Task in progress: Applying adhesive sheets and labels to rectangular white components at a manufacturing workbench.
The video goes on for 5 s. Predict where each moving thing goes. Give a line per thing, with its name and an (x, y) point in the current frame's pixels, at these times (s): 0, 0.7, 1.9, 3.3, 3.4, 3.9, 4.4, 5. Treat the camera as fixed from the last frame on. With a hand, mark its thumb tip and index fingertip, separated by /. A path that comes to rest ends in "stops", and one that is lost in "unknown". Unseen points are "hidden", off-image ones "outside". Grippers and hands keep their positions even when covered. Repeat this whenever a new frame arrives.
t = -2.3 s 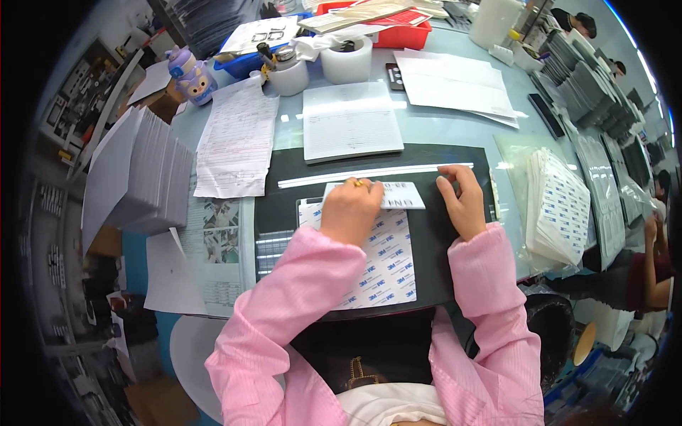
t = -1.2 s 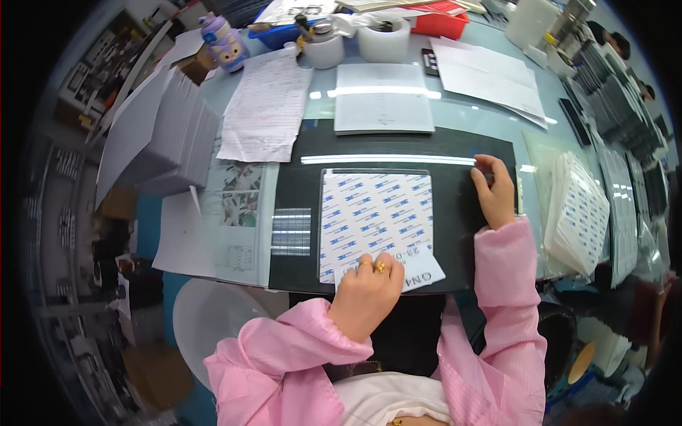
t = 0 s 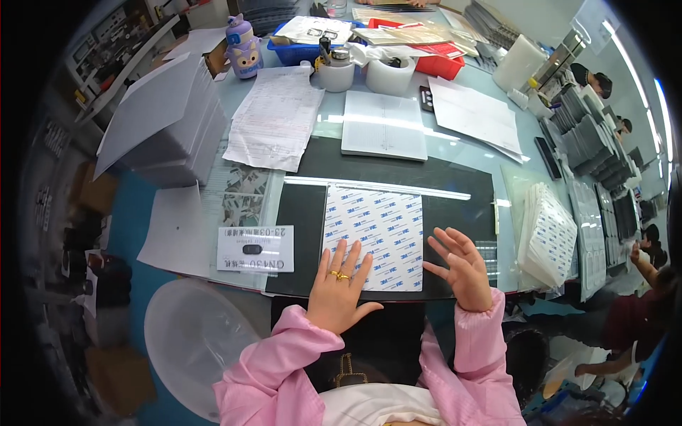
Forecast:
white panel with 3M adhesive backing: (374, 237) (336, 199) (389, 125) stops
white panel with printed grid: hidden hidden hidden outside outside (366, 221) (376, 234) (376, 235)
left hand: (379, 307)/(369, 257) (316, 276)/(320, 256) (291, 248)/(270, 216) (173, 86)/(175, 54) (161, 103)/(158, 67) (304, 247)/(305, 226) (332, 275)/(328, 250) (331, 278)/(328, 251)
right hand: (450, 256)/(446, 230) (387, 230)/(385, 213) (405, 158)/(408, 137) (441, 184)/(444, 171) (441, 180)/(444, 168) (421, 195)/(408, 193) (423, 191)/(413, 191) (426, 187)/(414, 191)

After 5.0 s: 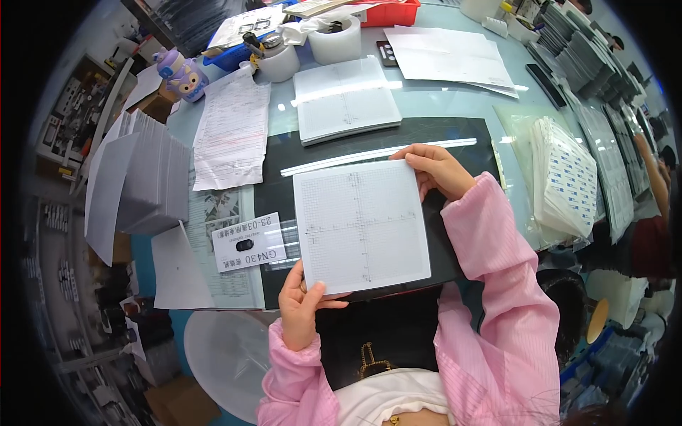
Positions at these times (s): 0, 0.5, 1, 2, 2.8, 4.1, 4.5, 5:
left hand: (321, 284)/(315, 254) (317, 283)/(314, 253) (323, 287)/(321, 254) (322, 294)/(322, 262) (324, 268)/(321, 245) (362, 284)/(384, 271) (359, 286)/(385, 271) (366, 286)/(385, 269)
right hand: (405, 155)/(394, 162) (410, 153)/(396, 160) (410, 151)/(399, 159) (410, 149)/(404, 161) (420, 144)/(410, 154) (403, 162)/(409, 164) (403, 168)/(414, 169) (372, 218)/(385, 217)

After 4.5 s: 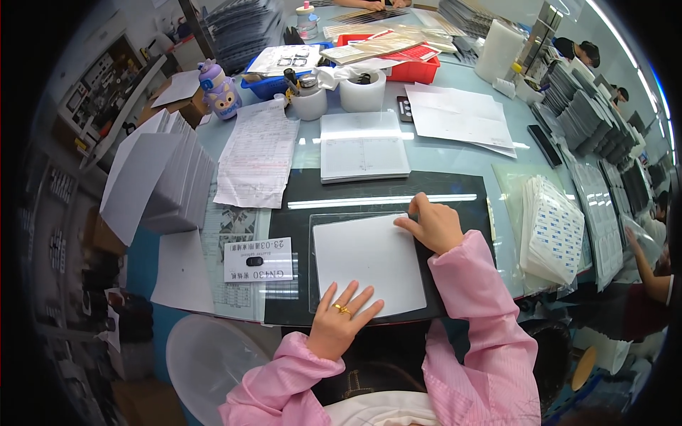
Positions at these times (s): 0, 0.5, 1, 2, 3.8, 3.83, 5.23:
white panel with printed grid: (369, 265) (363, 262) (373, 267) (375, 285) (471, 258) (469, 260) (366, 255)
left hand: (355, 313)/(380, 302) (361, 314)/(380, 300) (366, 317)/(383, 305) (380, 259)/(384, 257) (335, 317)/(347, 300) (363, 311)/(373, 295) (316, 305)/(323, 296)
right hand: (407, 214)/(416, 217) (374, 254)/(386, 255) (400, 206)/(410, 221) (345, 212)/(376, 222) (465, 169)/(448, 207) (463, 171)/(445, 208) (413, 184)/(404, 199)

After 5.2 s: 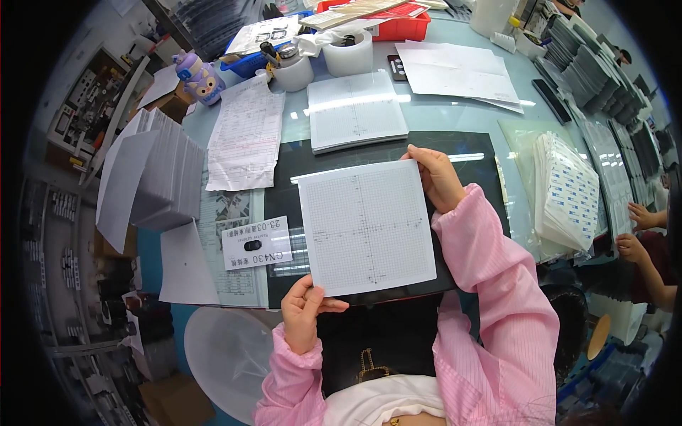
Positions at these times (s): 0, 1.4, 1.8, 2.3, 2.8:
white panel with printed grid: (365, 228) (371, 231) (388, 230) (365, 237) (362, 240)
left hand: (318, 286)/(325, 276) (316, 285)/(329, 279) (328, 285)/(342, 280) (414, 307)/(434, 297) (388, 312)/(384, 283)
right hand: (411, 146)/(402, 163) (420, 140)/(408, 160) (422, 135)/(404, 158) (396, 167)/(393, 188) (374, 180)/(390, 178)

